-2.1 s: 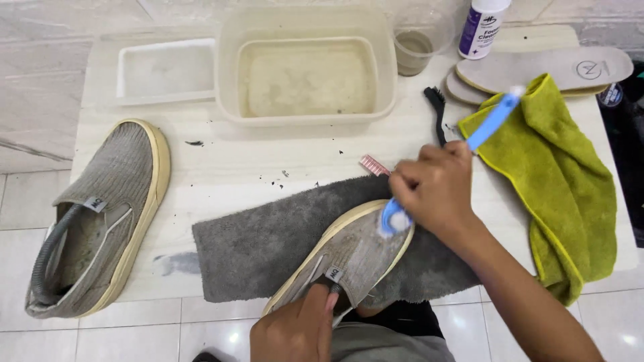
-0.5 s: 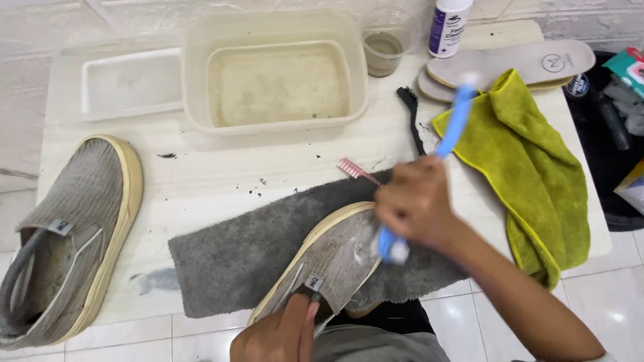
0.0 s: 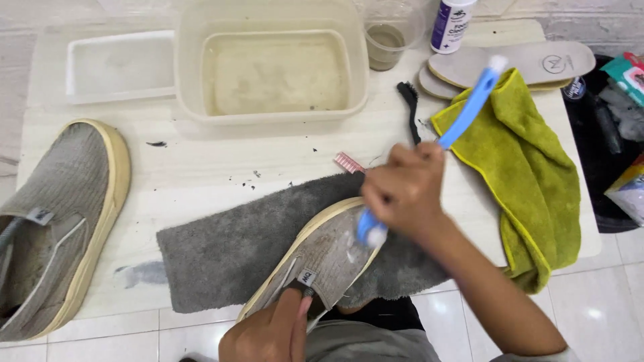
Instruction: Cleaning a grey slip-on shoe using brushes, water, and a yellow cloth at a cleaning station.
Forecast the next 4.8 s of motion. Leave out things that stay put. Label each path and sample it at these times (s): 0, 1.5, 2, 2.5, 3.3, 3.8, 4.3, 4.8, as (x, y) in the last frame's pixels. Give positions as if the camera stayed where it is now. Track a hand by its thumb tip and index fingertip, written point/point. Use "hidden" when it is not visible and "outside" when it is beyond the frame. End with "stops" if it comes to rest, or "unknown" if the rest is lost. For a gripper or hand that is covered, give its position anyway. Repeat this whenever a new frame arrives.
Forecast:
grey slip-on shoe: (310, 271) (300, 261) (303, 256) (299, 258) (284, 270) (294, 269) (290, 275) (297, 275)
blue scrub brush: (439, 147) (428, 191) stops
yellow-green cloth: (518, 173) (518, 173) (589, 193) (576, 305) (345, 268) (366, 311) (350, 284) outside
left hand: (303, 297)/(296, 324) (304, 237)/(287, 250) (310, 233)/(289, 247) (311, 230)/(283, 247) (291, 218)/(279, 234) (292, 217)/(280, 236) (297, 215)/(282, 236) (296, 219)/(282, 241)
right hand: (377, 183)/(382, 204) (560, 149)/(577, 161) outside (589, 295)/(602, 246) (308, 294)/(353, 258) (373, 338)/(367, 323) (316, 340)/(312, 307) outside

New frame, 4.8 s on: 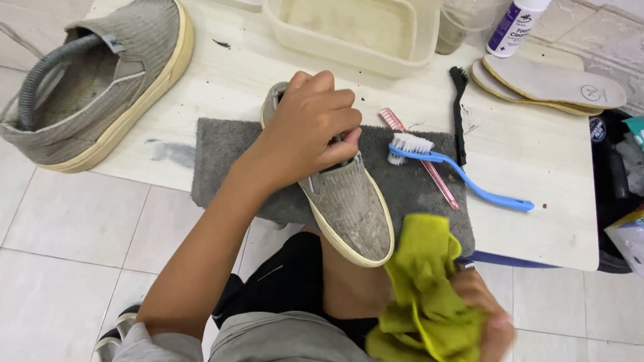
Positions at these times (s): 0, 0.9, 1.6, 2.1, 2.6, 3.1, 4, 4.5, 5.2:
grey slip-on shoe: (335, 179) (323, 160) (330, 162) (330, 170) (331, 170) (331, 170) (330, 170) (329, 175) (329, 169)
yellow-green cloth: (428, 297) (371, 284) (372, 293) stops
left hand: (352, 123)/(333, 140) (371, 224)/(368, 176) (357, 222)/(367, 181) (341, 194)/(361, 188) (354, 241)/(353, 231) (352, 231)/(355, 235) (348, 226)/(356, 222) (332, 226)/(335, 228) (354, 229)/(356, 228)
right hand: (505, 323)/(433, 313) (375, 279)/(375, 254) (370, 293)/(385, 257) (369, 276)/(377, 245) stops

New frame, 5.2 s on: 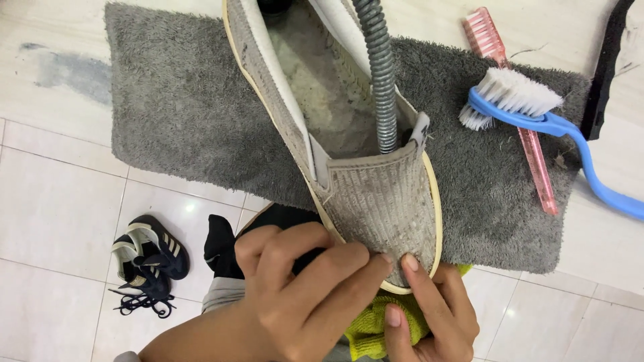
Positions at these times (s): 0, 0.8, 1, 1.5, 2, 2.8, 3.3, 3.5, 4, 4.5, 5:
left hand: (377, 290)/(380, 263) (326, 261)/(337, 262) (356, 277)/(350, 279) (362, 266)/(381, 258) (366, 262)/(381, 254) (368, 273)/(383, 257) (347, 275)/(354, 276) (349, 280)/(344, 295) (366, 288)/(338, 277) (363, 287)/(363, 282) (357, 255)/(378, 270)

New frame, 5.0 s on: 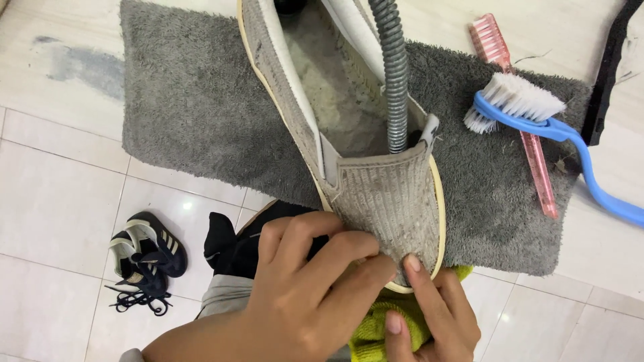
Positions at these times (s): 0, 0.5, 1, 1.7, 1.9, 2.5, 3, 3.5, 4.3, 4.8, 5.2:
yellow-green cloth: (382, 324) (382, 321) (381, 322) (407, 322) (383, 324) (408, 323) (382, 326) (410, 322) (414, 318) (383, 329) (382, 325)
left hand: (365, 252)/(384, 267) (372, 251)/(394, 258) (377, 255)/(394, 261) (386, 272)/(392, 261) (377, 282)/(385, 273) (384, 275)/(389, 274) (380, 278)/(386, 278) (408, 295)/(390, 274) (399, 290)/(400, 283) (404, 292)/(396, 284) (389, 298)/(404, 277)
right hand: (396, 309)/(412, 258) (396, 299)/(415, 255) (393, 300)/(414, 251) (391, 301)/(413, 252) (392, 300)/(413, 251) (396, 296)/(414, 250) (399, 295)/(413, 252) (404, 291)/(414, 257) (406, 292)/(417, 255) (392, 294)/(413, 249) (396, 296)/(415, 249)

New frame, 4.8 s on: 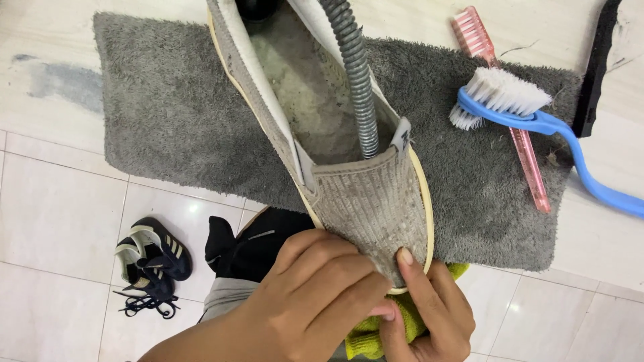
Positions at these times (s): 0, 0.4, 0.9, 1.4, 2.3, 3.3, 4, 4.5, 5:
yellow-green cloth: (374, 332) (374, 327) (410, 322) (403, 330) (401, 332) (373, 320) (391, 321) (392, 316) (405, 325)
left hand: (391, 296)/(383, 287) (372, 305)/(391, 281) (397, 287)/(393, 291) (399, 287)/(396, 283) (403, 302)/(400, 286) (330, 279)/(349, 280) (374, 302)/(372, 301) (372, 302)/(372, 297) (390, 279)/(387, 280)
right hand: (384, 297)/(404, 250) (388, 298)/(406, 249) (391, 275)/(406, 251) (383, 294)/(404, 256) (379, 294)/(407, 256) (368, 314)/(400, 257) (378, 309)/(399, 255) (379, 305)/(395, 261) (400, 276)/(385, 254)

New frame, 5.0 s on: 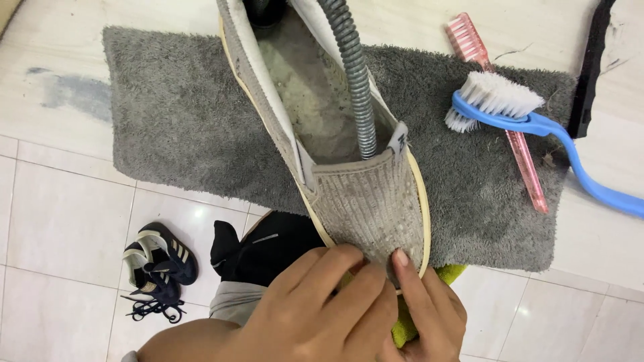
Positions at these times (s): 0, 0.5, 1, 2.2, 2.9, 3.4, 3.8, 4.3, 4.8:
yellow-green cloth: (404, 324) (451, 277) (405, 327) (403, 323) (386, 319) (405, 325) (454, 286) (451, 284) (388, 325)
left hand: (386, 278)/(385, 280) (406, 291)/(398, 275) (393, 277)/(388, 279) (379, 290)/(378, 291) (353, 293)/(370, 274) (388, 284)/(381, 272) (400, 265)/(406, 273) (394, 281)/(386, 283) (368, 314)/(367, 286)
right hand: (397, 276)/(383, 256) (395, 290)/(399, 255) (384, 275)/(397, 255) (383, 291)/(399, 256) (378, 306)/(398, 256) (384, 276)/(394, 254) (395, 279)/(366, 272) (389, 282)/(399, 254) (376, 310)/(398, 259)

